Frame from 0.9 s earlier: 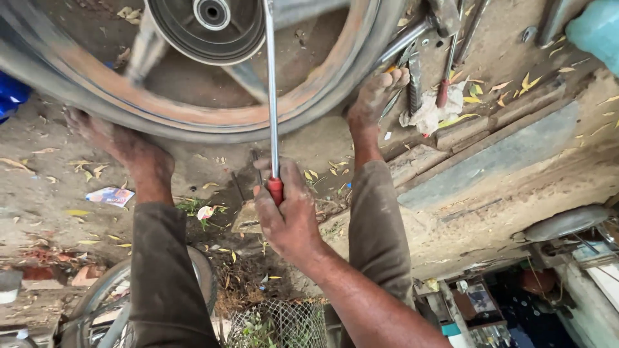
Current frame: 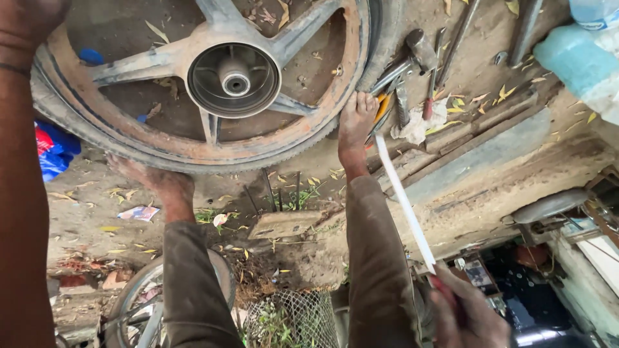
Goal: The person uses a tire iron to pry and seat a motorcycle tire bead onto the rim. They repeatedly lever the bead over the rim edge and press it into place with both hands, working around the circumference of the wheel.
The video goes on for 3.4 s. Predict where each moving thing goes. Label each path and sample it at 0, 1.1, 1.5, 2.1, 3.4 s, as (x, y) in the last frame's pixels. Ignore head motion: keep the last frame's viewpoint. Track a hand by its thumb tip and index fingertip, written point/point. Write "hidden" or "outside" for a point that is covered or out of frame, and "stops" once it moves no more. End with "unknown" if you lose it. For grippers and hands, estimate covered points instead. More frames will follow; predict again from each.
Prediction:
red-handled long screwdriver: (414, 224) (358, 139) (338, 157) (265, 158) (230, 136)
motorcycle wheel with tire: (232, 77) (239, 97) (270, 143) (257, 102) hidden
left hand: (107, 84)/(73, 69) (124, 145)/(122, 131) (155, 146)/(141, 143) (281, 178)/(280, 175) unknown
right hand: (430, 266)/(436, 249) (348, 195)/(359, 179) (335, 199)/(347, 179) (297, 208)/(293, 190) (258, 152)/(258, 157)

